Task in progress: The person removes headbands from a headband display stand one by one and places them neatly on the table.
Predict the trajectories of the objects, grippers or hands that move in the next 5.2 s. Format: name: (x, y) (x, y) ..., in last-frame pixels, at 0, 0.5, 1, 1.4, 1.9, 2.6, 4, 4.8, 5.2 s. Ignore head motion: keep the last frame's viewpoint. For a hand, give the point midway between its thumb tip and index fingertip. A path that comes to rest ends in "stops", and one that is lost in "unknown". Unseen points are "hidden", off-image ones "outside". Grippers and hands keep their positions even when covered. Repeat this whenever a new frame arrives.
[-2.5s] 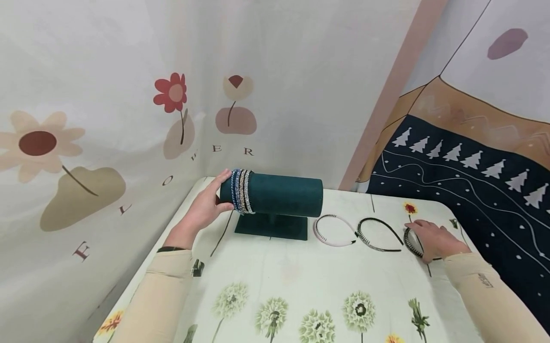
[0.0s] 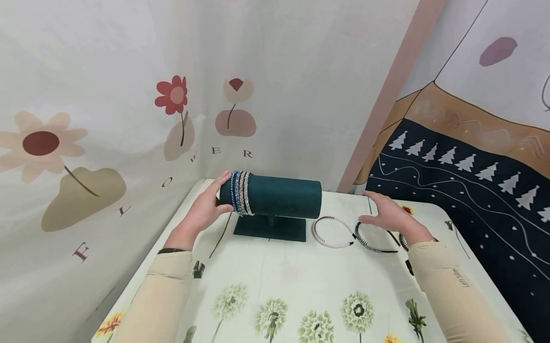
silver rhinestone headband: (247, 193) (247, 193) (247, 193) (247, 193) (247, 193) (253, 194) (286, 197) (306, 199) (312, 199)
right hand: (354, 205) (336, 196) (333, 189) (301, 184) (241, 195) (249, 193) (277, 190) (296, 194) (302, 194)

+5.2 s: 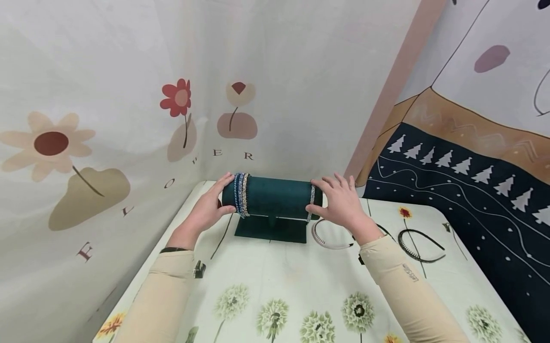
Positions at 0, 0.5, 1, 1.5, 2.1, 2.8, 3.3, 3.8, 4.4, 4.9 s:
silver rhinestone headband: (312, 200) (313, 200) (313, 198) (315, 197) (318, 198) (374, 203) (384, 227) (341, 254) (328, 270) (326, 269)
right hand: (302, 196) (304, 201) (304, 199) (304, 195) (307, 193) (366, 200) (376, 217) (337, 254) (322, 271) (320, 271)

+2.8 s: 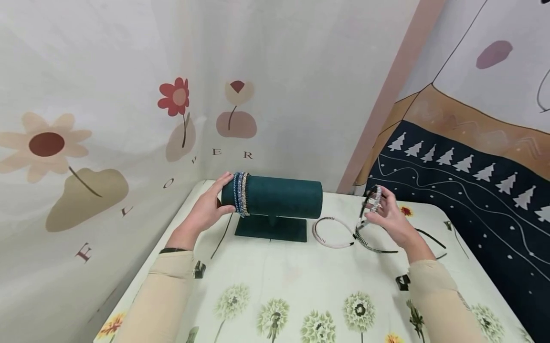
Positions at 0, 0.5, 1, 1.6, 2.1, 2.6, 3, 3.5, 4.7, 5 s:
silver rhinestone headband: (375, 202) (387, 227) (344, 255) (331, 270) stops
right hand: (366, 198) (376, 216) (337, 254) (322, 270) stops

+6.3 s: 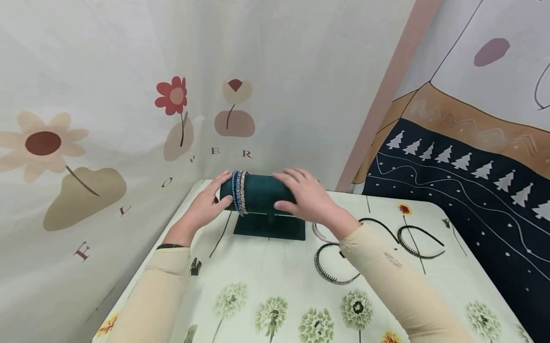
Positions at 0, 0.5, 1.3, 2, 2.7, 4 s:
gold rhinestone headband: (242, 192) (243, 193) (267, 196) (299, 197) (298, 196) (311, 194)
right hand: (267, 190) (235, 188) (260, 183) (291, 187) (290, 192) (299, 192)

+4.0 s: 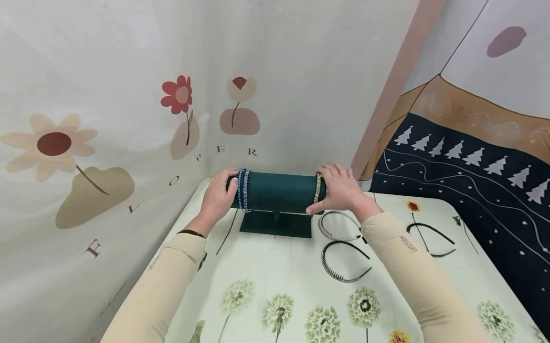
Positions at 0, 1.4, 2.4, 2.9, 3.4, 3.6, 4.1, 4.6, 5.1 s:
gold rhinestone headband: (317, 191) (332, 193) (400, 227) (396, 234) (386, 260) (385, 263) stops
right hand: (304, 190) (322, 190) (390, 221) (388, 236) (378, 261) (377, 265) stops

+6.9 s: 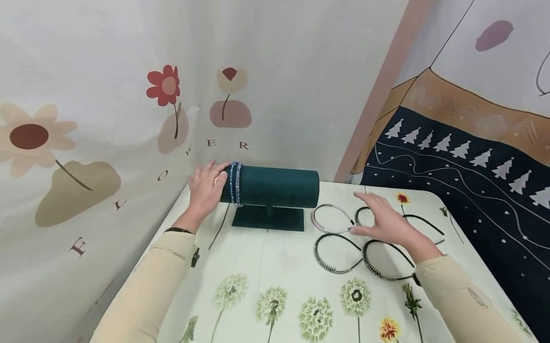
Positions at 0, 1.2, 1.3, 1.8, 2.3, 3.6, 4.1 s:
light blue rhinestone headband: (237, 184) (235, 184) (236, 185) (236, 184) (249, 185) (293, 185) (303, 186)
right hand: (345, 213) (227, 182) (227, 182) (227, 181) (240, 181) (286, 183) (292, 185)

